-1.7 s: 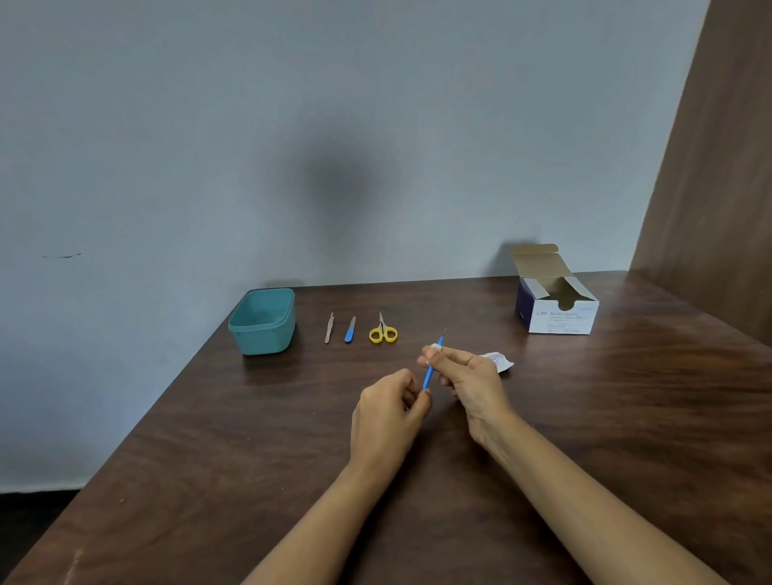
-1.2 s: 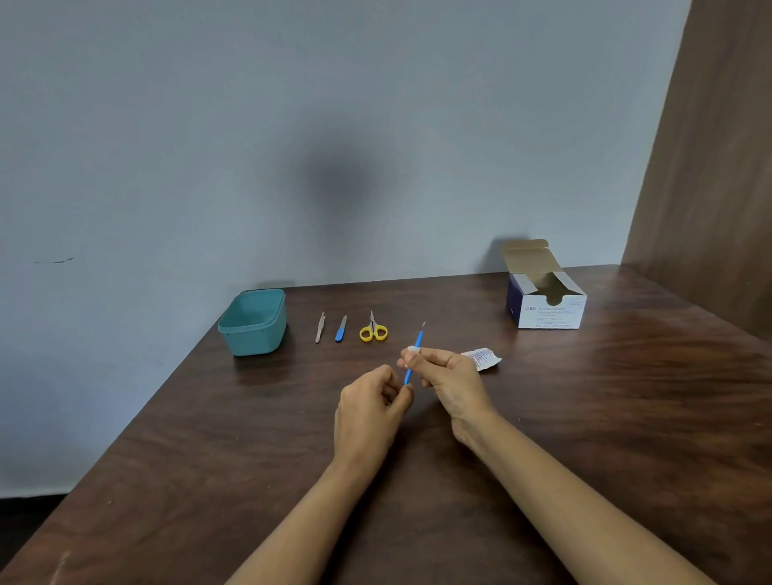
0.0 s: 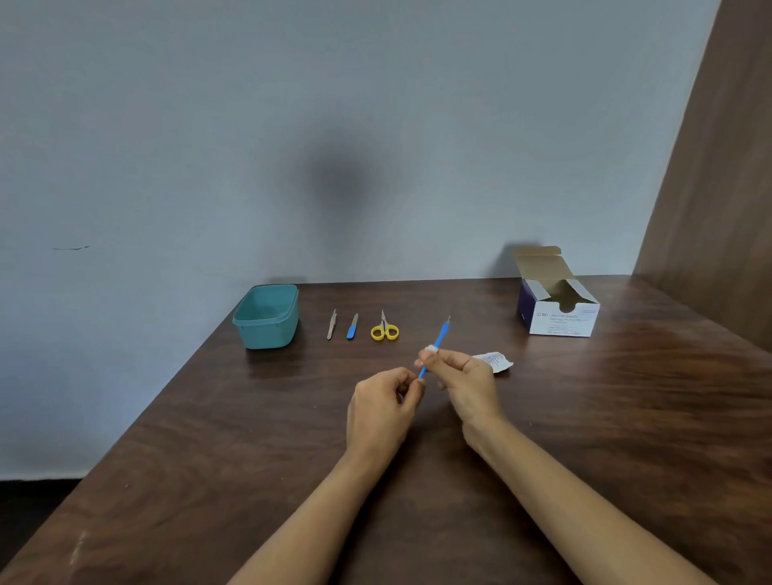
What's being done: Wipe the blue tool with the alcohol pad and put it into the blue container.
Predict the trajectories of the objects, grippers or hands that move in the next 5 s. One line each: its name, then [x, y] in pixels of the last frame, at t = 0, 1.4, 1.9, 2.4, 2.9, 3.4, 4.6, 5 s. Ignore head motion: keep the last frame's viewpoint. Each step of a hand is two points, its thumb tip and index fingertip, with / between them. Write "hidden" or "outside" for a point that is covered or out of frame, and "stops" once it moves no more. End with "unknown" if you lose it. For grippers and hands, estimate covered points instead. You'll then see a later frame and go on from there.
blue double-ended tool: [435, 347] [382, 362] [377, 356] [375, 355] [395, 366] [401, 371] [344, 335] [256, 274]
white alcohol pad: [431, 350] [392, 390] [395, 384] [392, 384] [393, 380] [400, 370] [377, 370] [358, 329]
left hand: [421, 377]/[421, 389] [378, 350]/[384, 345] [370, 347]/[377, 342] [371, 344]/[377, 341] [393, 349]/[404, 352] [387, 349]/[400, 348] [337, 318]/[343, 315] [255, 255]/[263, 256]
right hand: [422, 352]/[417, 357] [385, 392]/[388, 404] [386, 392]/[389, 397] [385, 393]/[383, 400] [387, 377]/[382, 387] [394, 371]/[387, 383] [375, 360]/[369, 385] [355, 323]/[346, 338]

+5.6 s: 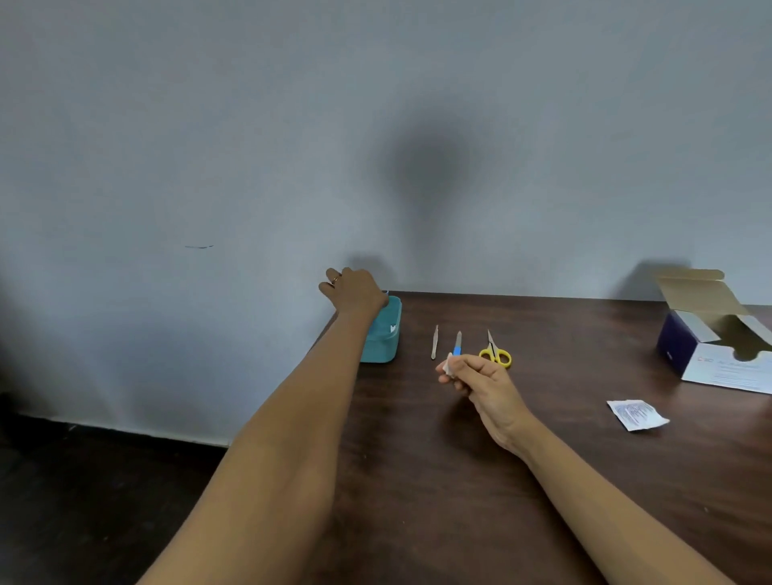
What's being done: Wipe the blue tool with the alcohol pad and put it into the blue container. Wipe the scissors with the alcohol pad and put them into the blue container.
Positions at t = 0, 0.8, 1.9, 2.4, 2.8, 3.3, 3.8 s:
blue double-ended tool: [390, 314] [392, 328] hidden [386, 330] stops
white alcohol pad: [449, 365] [449, 365] [495, 347] [532, 346] [536, 345] [534, 344] [540, 359]
yellow-handled scissors: [493, 349] [493, 349] [493, 349] [493, 349] [496, 350] [494, 338] [508, 342]
left hand: [380, 295]/[365, 292] [372, 318]/[366, 311] [438, 278]/[428, 279] [488, 341]/[468, 335] [502, 352]/[481, 343] [494, 343]/[488, 349] [488, 363]/[483, 362]
right hand: [449, 360]/[436, 368] [449, 358]/[436, 368] [491, 339]/[481, 346] [532, 335]/[520, 340] [535, 336]/[522, 341] [537, 338]/[527, 339] [532, 358]/[528, 361]

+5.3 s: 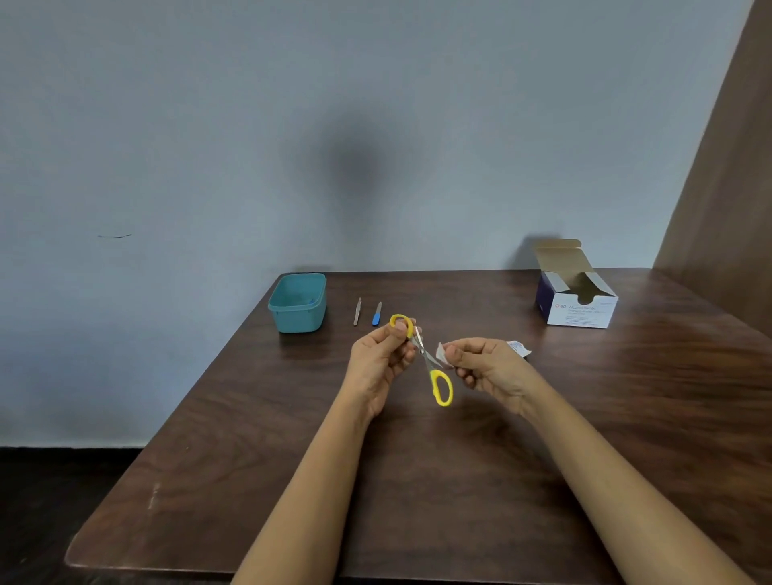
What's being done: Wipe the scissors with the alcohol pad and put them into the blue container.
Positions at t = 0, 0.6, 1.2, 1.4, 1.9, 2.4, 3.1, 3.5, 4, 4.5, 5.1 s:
white alcohol pad: [443, 353] [438, 365] [431, 364] [434, 366] [427, 375] [427, 371] [427, 372] [439, 367] [432, 356] [433, 355] [430, 362]
yellow-handled scissors: [425, 356] [429, 363] [423, 356] [429, 361] [420, 369] [418, 364] [415, 364] [405, 359] [430, 369] [433, 368] [436, 373]
left hand: [408, 324]/[417, 325] [415, 331]/[424, 331] [405, 325]/[408, 327] [411, 330]/[414, 331] [400, 339]/[401, 337] [399, 334]/[401, 333] [394, 335]/[397, 335] [382, 330]/[389, 332] [412, 336]/[413, 337] [413, 340]/[414, 338] [417, 345]/[419, 340]
right hand: [442, 352]/[438, 352] [438, 361]/[434, 364] [434, 363]/[430, 370] [434, 360]/[431, 369] [423, 371]/[423, 382] [425, 369]/[423, 376] [425, 371]/[423, 378] [437, 364]/[438, 369] [432, 351]/[427, 352] [433, 351]/[431, 353] [426, 369]/[429, 364]

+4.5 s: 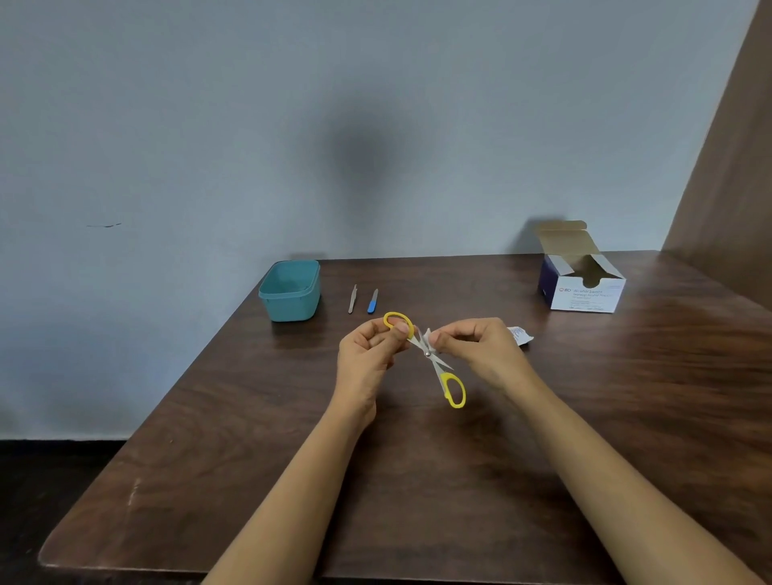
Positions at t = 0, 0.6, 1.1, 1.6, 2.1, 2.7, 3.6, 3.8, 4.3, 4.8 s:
white alcohol pad: [428, 341] [425, 349] [424, 353] [428, 345] [434, 339] [440, 343] [433, 321] [434, 320] [443, 322] [442, 318]
yellow-handled scissors: [428, 355] [431, 360] [428, 358] [437, 354] [447, 358] [431, 352] [428, 300] [430, 301] [448, 315] [444, 307]
left hand: [407, 326]/[408, 324] [411, 331]/[413, 326] [410, 329]/[409, 323] [412, 326]/[412, 323] [417, 325]/[420, 324] [438, 351]/[437, 357] [407, 325]/[408, 327] [408, 325]/[408, 327] [431, 339]/[432, 347] [427, 336]/[426, 338]
right hand: [428, 337]/[426, 339] [421, 356]/[424, 351] [426, 351]/[424, 353] [428, 342]/[426, 349] [434, 334]/[431, 348] [439, 339]/[440, 345] [431, 323]/[436, 321] [433, 320]/[437, 319] stops

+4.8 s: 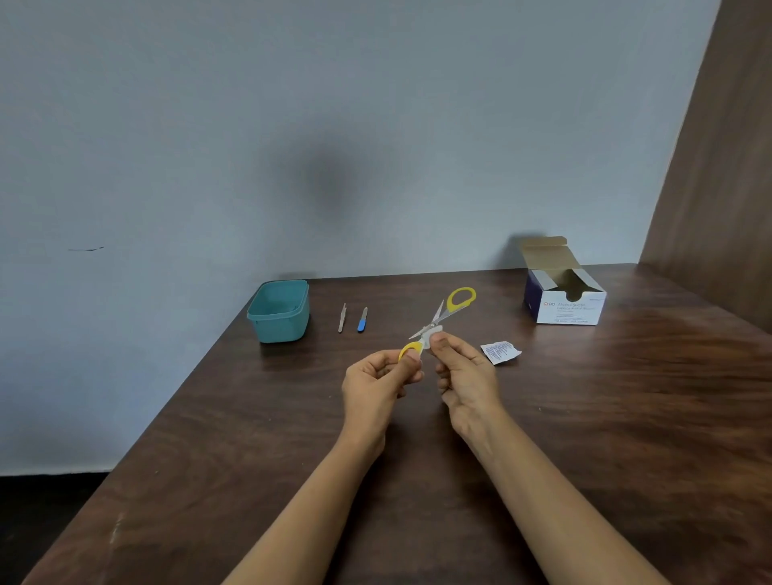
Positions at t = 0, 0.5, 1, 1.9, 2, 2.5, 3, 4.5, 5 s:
white alcohol pad: [432, 335] [436, 333] [440, 329] [439, 329] [452, 324] [474, 315] [478, 313] [481, 306] [461, 315]
yellow-handled scissors: [433, 324] [440, 329] [440, 330] [437, 334] [443, 338] [446, 339] [448, 345] [437, 333] [409, 320]
left hand: [417, 354]/[416, 356] [426, 361]/[430, 369] [427, 362]/[426, 376] [426, 367]/[425, 379] [431, 367]/[431, 381] [429, 370]/[432, 380] [437, 373]/[442, 388] [415, 358]/[421, 366] [396, 349]/[404, 356]
right hand: [427, 336]/[429, 338] [433, 333]/[436, 333] [436, 330]/[438, 334] [434, 332]/[433, 333] [447, 325]/[446, 327] [467, 316]/[464, 318] [469, 318]/[470, 320] [474, 306]/[467, 312] [455, 316]/[452, 322]

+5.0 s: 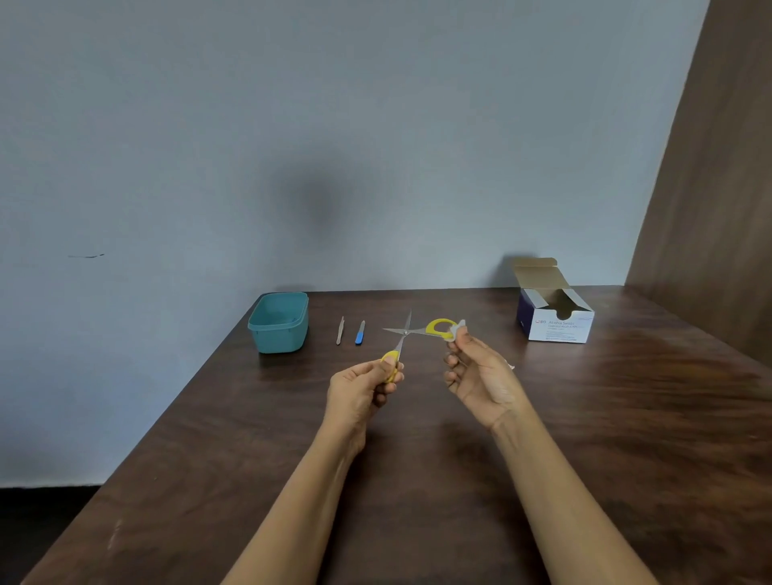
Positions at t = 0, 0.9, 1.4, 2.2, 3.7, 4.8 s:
white alcohol pad: [458, 329] [444, 381] [442, 382] [475, 328] [409, 368] [418, 358]
yellow-handled scissors: [408, 333] [421, 355] [423, 361] [427, 351] [419, 345] [425, 336]
left hand: [395, 361]/[403, 368] [401, 377]/[407, 380] [401, 378]/[404, 378] [406, 378]/[410, 384] [407, 374]/[410, 381] [407, 370]/[411, 373]
right hand: [453, 330]/[449, 336] [436, 378]/[442, 385] [431, 382]/[441, 392] [472, 326]/[460, 331] [404, 363]/[401, 369] [412, 354]/[413, 370]

